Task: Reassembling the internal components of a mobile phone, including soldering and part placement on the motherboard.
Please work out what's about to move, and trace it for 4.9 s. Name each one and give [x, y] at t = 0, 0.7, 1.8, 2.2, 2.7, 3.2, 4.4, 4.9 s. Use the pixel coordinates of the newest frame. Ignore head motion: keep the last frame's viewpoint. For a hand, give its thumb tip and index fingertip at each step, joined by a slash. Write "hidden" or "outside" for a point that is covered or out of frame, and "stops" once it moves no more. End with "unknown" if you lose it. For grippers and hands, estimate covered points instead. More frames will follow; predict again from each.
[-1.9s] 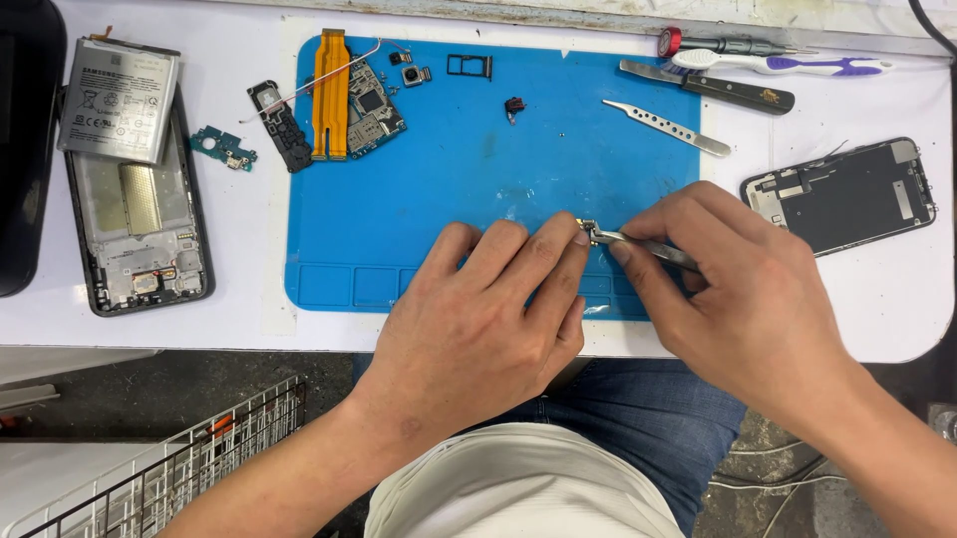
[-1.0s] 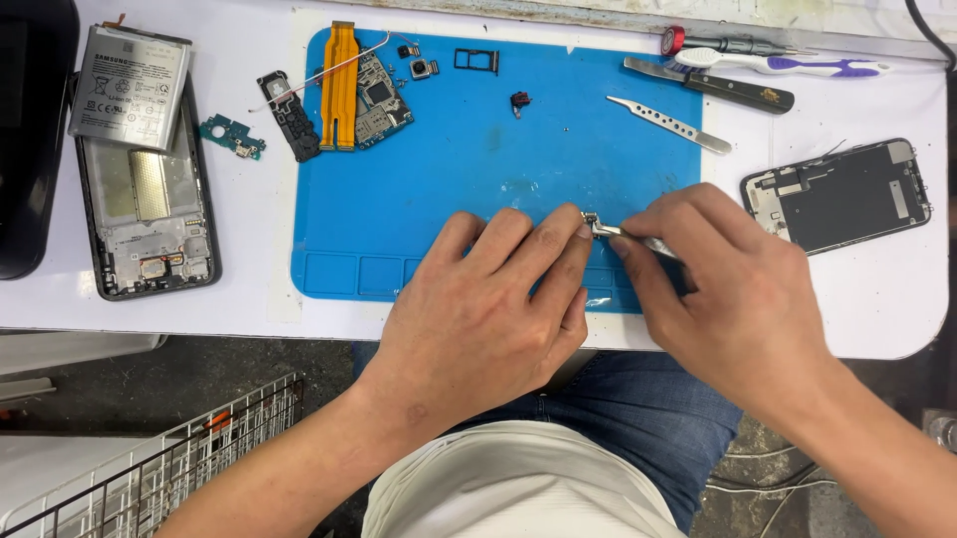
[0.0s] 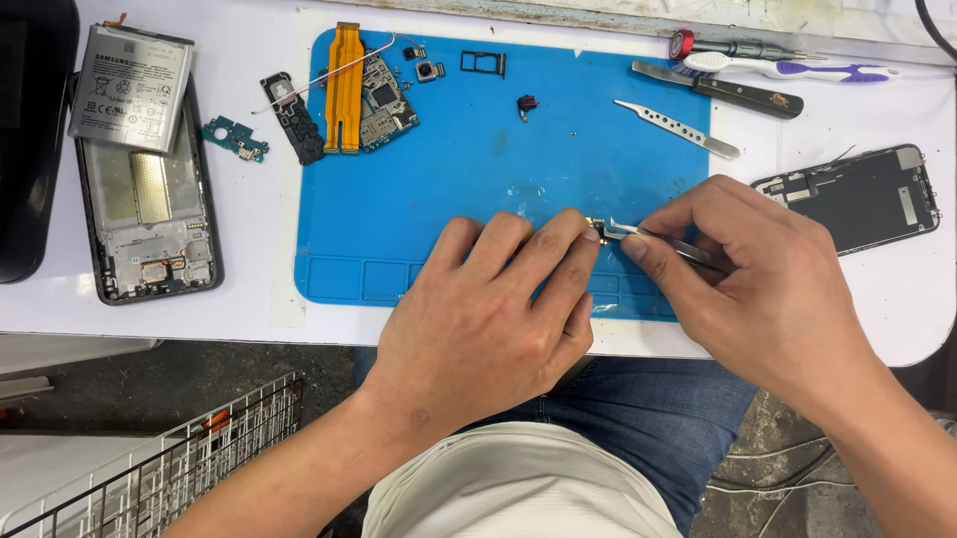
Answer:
curved metal tweezers: [676, 248] [673, 244] [715, 250] [723, 239] [721, 251] [716, 257] stops
small black flex cable: [597, 229] [598, 230] [611, 230] [614, 225] [617, 225] [610, 196] stops
left hand: [592, 294]/[586, 236] [591, 293]/[588, 237] [590, 295]/[588, 241] [586, 286]/[591, 241] [577, 248]/[592, 237] [578, 216]/[598, 194] [579, 199]/[599, 179] [580, 197]/[602, 175]
right hand: [636, 243]/[649, 247] [633, 240]/[642, 254] [719, 264]/[714, 230] [747, 255]/[727, 228] [742, 266]/[723, 232] [735, 271]/[719, 238] [725, 275]/[714, 244] [724, 272]/[716, 241]

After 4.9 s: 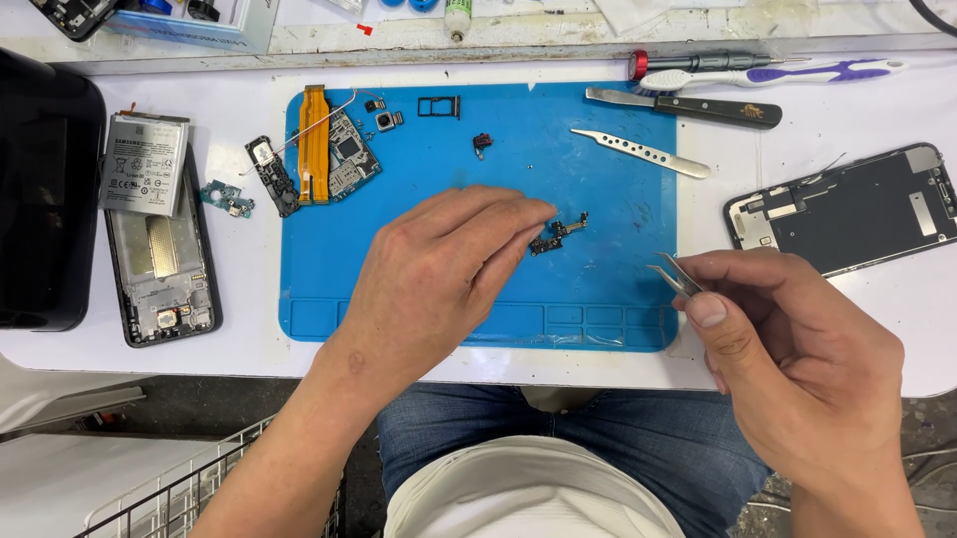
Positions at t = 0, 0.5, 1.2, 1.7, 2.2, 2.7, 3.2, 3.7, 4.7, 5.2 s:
curved metal tweezers: [683, 281] [682, 282] [682, 282] [681, 315] outside outside outside outside [704, 9] [715, 27]
small black flex cable: [558, 233] [559, 234] [559, 244] [593, 279] [575, 287] [460, 140] [479, 83] hidden hidden hidden
open phone frame: [162, 250] [162, 250] [162, 250] [162, 250] [162, 250] [162, 250] [162, 250] [162, 250] [174, 254] [164, 275]
left hand: [533, 236]/[552, 213] [536, 234]/[552, 213] [537, 232]/[549, 219] [574, 309]/[586, 289] [569, 305]/[573, 279] [467, 151]/[486, 121] [459, 77]/[480, 60] outside [207, 265]/[85, 235] [200, 289]/[102, 243]
right hand: [697, 301]/[693, 266] [699, 301]/[694, 266] [695, 302]/[692, 265] [681, 326]/[656, 305] outside outside outside outside [573, 98]/[585, 58] [183, 216]/[193, 175]

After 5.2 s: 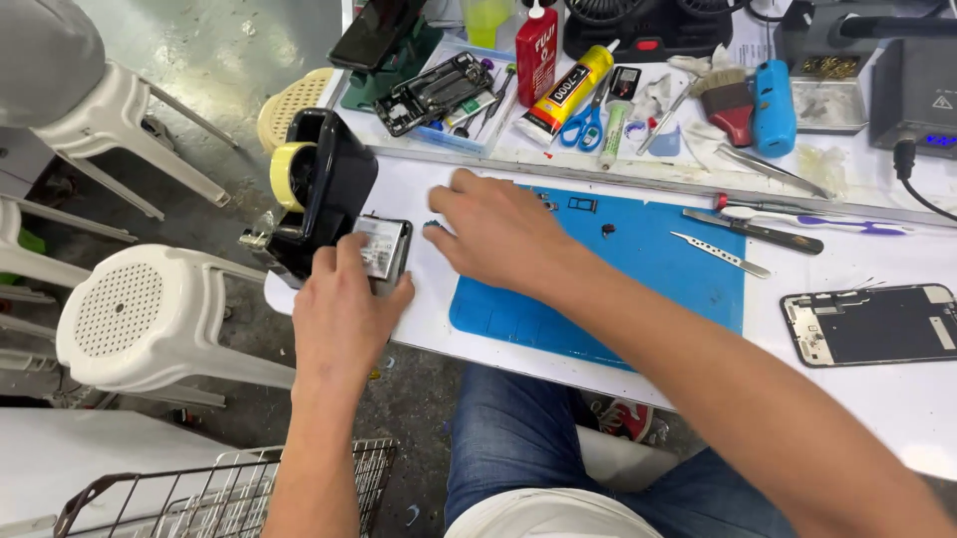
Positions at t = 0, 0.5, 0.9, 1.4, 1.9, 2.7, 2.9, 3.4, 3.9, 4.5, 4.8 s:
silver Samsung battery: [377, 244] [383, 218] [387, 197] [409, 192] stops
open phone frame: [383, 269] [366, 300] [350, 328] [526, 354] [634, 334] [607, 328] stops
right hand: [433, 229]/[438, 210] [532, 168]/[546, 134] [386, 224]/[421, 185] [565, 399]/[530, 278] [662, 389]/[690, 293] [680, 381]/[686, 340] [681, 387]/[688, 335] [675, 378]/[702, 327] [676, 382]/[701, 329] [677, 393]/[702, 333] [677, 390]/[702, 333]

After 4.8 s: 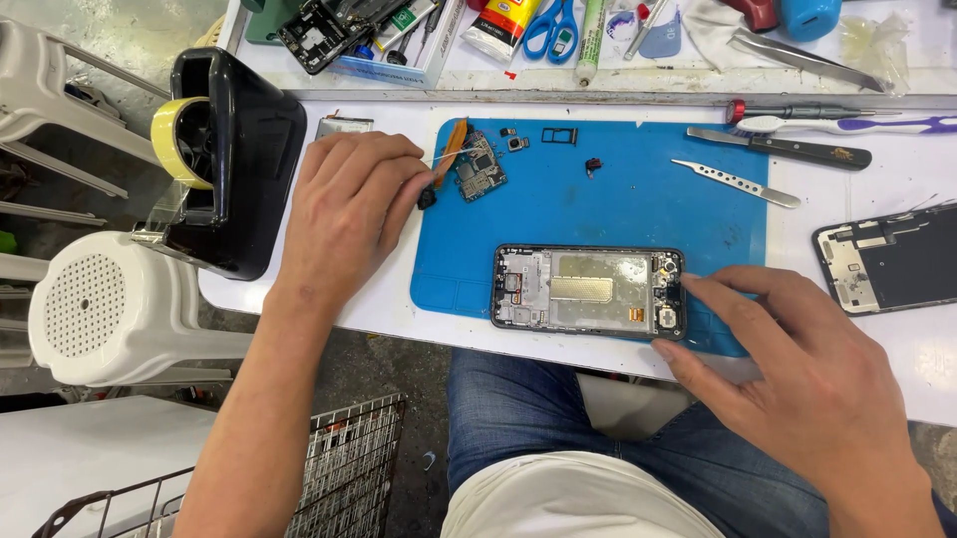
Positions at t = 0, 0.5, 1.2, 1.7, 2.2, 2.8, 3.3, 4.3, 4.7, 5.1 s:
orange ribbon cable: [450, 154] [423, 235] stops
small teal charging board: [386, 193] [386, 193] [386, 193] [386, 193] [324, 214] [631, 433] [639, 416] [627, 429] [618, 431] [628, 432]
left hand: [434, 175]/[425, 168] [382, 248]/[381, 251] [499, 317]/[480, 309] [395, 210]/[363, 173] [352, 182]/[358, 183] [602, 426]/[616, 410] [584, 402]/[626, 398] [605, 430]/[623, 398] [612, 442]/[621, 399] [619, 443]/[631, 407]
right hand: [671, 352]/[699, 284] [670, 351]/[696, 286] [667, 357]/[696, 286] [666, 350]/[696, 287] [669, 347]/[703, 290] [667, 443]/[658, 423] [683, 419]/[672, 416] [645, 468]/[655, 451] [656, 474]/[641, 456] [661, 454]/[657, 423]

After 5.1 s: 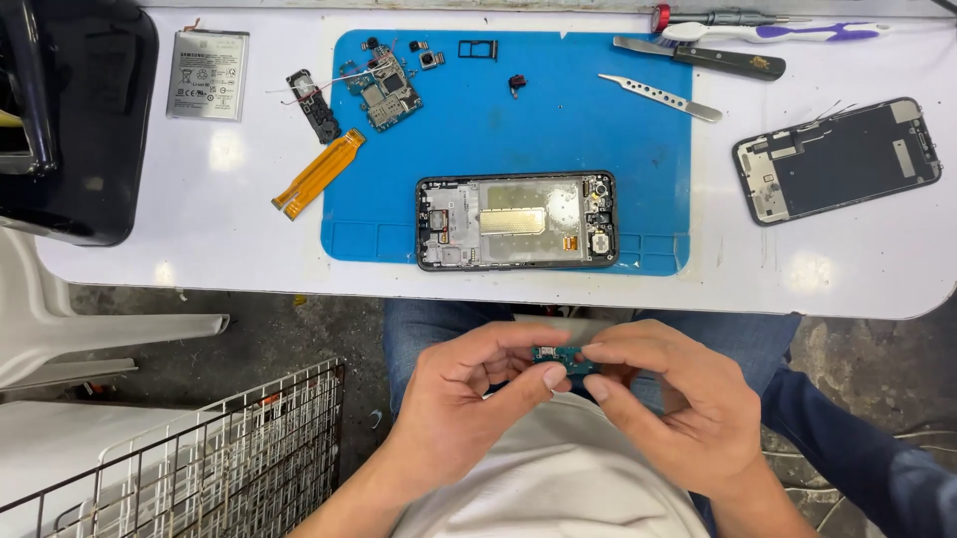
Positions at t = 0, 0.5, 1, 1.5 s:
small teal charging board: [564, 362] [570, 360] [586, 374] [615, 330]
left hand: [556, 374]/[566, 337] [561, 384]/[556, 352] [570, 400]/[580, 385] [585, 362]/[594, 334]
right hand: [597, 379]/[592, 350] [601, 365]/[601, 337] [610, 383]/[603, 357] [619, 365]/[633, 313]

